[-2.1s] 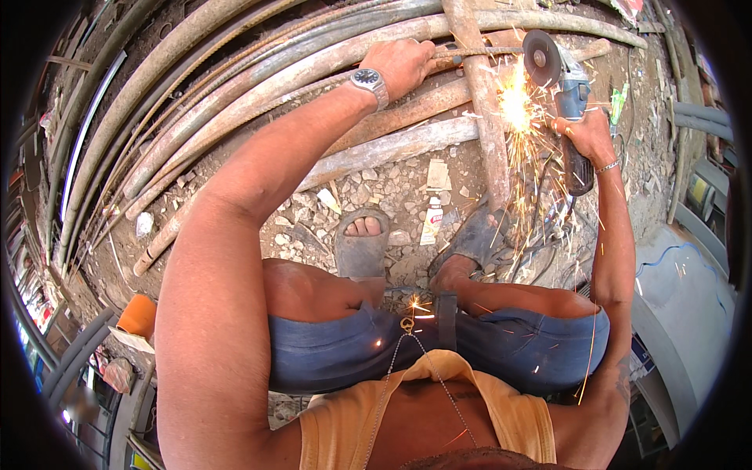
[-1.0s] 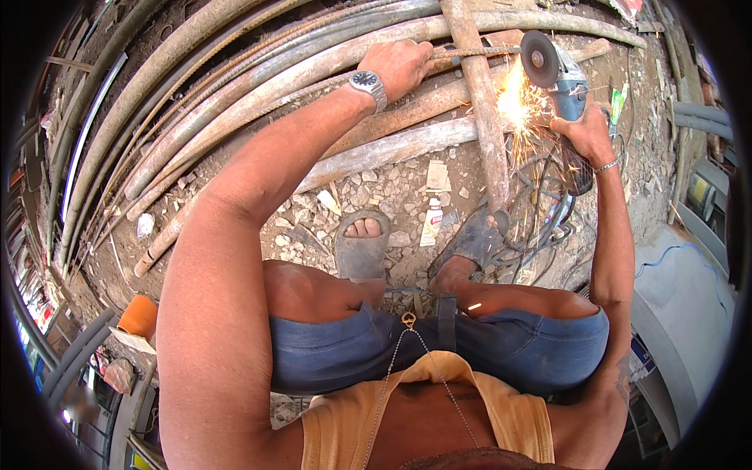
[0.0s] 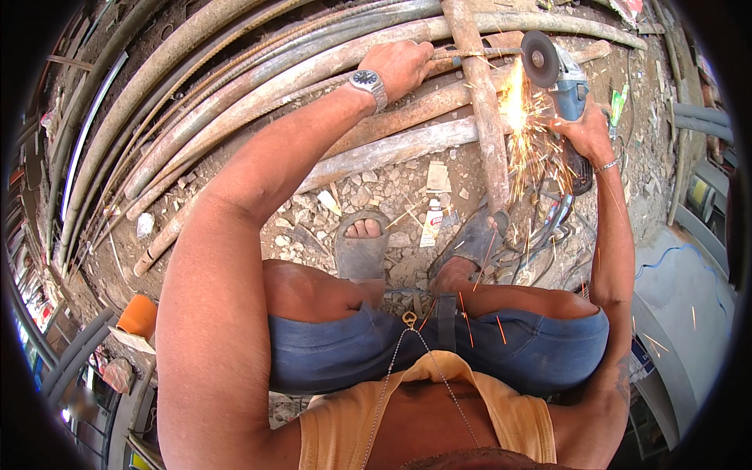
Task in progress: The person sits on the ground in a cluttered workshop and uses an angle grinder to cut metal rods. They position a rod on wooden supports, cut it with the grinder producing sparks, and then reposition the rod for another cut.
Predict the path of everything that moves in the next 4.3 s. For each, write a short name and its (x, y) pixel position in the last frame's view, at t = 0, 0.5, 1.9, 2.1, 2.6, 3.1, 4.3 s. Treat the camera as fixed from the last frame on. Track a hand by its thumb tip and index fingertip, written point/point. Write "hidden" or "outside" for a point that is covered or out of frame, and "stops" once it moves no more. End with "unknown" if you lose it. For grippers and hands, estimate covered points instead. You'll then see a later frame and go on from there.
blue angle grinder: (570, 103) (569, 103) (567, 100) (568, 101) (599, 119) (592, 152) (584, 170)
long thin steel rebar rod: (444, 54) (444, 54) (443, 51) (443, 51) (443, 51) (429, 45) (416, 48)
right hand: (557, 122)/(571, 101) (556, 120)/(571, 100) (554, 118)/(569, 98) (554, 118)/(569, 97) (586, 119)/(590, 121) (611, 151)/(587, 147) (585, 166)/(579, 167)

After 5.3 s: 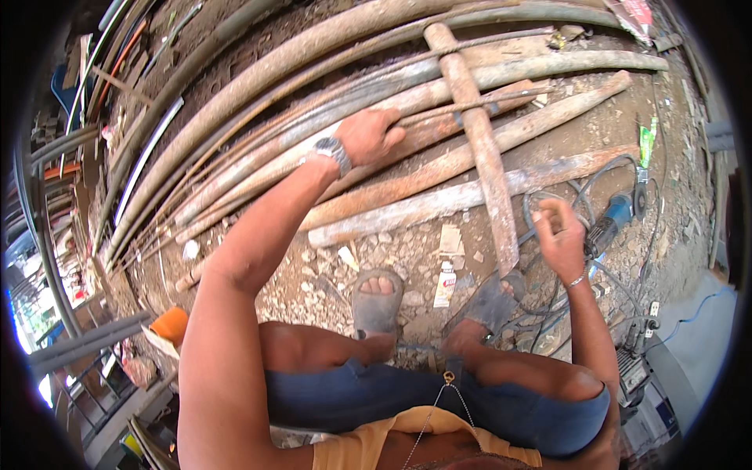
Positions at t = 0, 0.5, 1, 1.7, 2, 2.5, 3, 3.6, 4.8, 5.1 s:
long thin steel rebar rod: (411, 119) (413, 123) (408, 135) (416, 135) (404, 131) (391, 108) (392, 58) (400, 68) (400, 138) (402, 137)
short rusty pipe: (482, 139) (482, 139) (482, 139) (482, 139) (482, 139) (482, 139) (482, 139) (482, 139) (475, 125) (475, 123)
left hand: (400, 131)/(391, 126) (399, 132)/(386, 132) (394, 144)/(379, 143) (396, 146)/(382, 144) (389, 140)/(372, 140) (370, 132)/(353, 131) (348, 122)/(330, 120) (351, 109)/(333, 107) (392, 146)/(372, 148) (395, 144)/(377, 147)
right hand: (541, 213)/(541, 207) (535, 219)/(526, 206) (526, 235)/(528, 225) (505, 336)/(496, 333) (504, 381)/(507, 369) (426, 256)/(423, 250) (553, 363)/(549, 354) (417, 376)/(421, 372) (470, 163)/(493, 140) (471, 157)/(494, 138)

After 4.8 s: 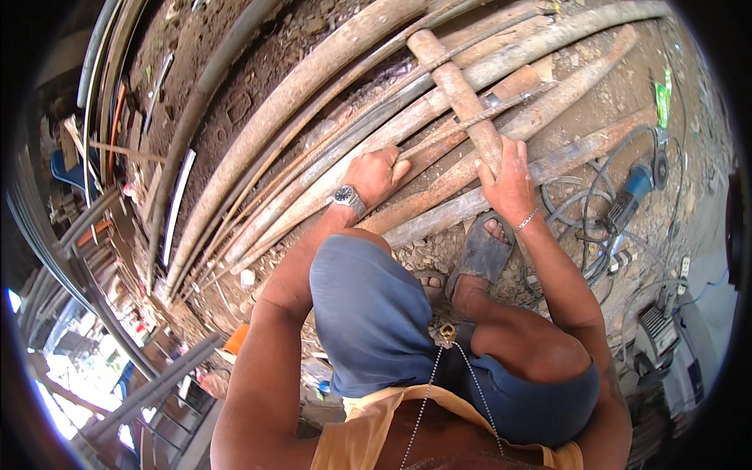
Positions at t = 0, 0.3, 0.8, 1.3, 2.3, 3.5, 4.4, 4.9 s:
long thin steel rebar rod: (412, 150) (413, 151) (408, 150) (406, 150) (382, 153) (413, 175) (444, 150) (435, 144)
short rusty pipe: (482, 129) (483, 126) (517, 180) (660, 290) (513, 172) (508, 162) stops
left hand: (406, 162)/(388, 166) (408, 161)/(392, 164) (402, 164)/(383, 168) (404, 163)/(382, 170) (377, 170)/(363, 170) (400, 188)/(387, 190) (435, 162)/(427, 154) (427, 161)/(418, 153)
right hand: (483, 165)/(503, 136) (484, 159)/(504, 134) (515, 227)/(530, 207) (662, 306)/(677, 266) (510, 203)/(531, 182) (560, 118)/(563, 103) (565, 157)/(564, 148) (659, 95)/(661, 73)

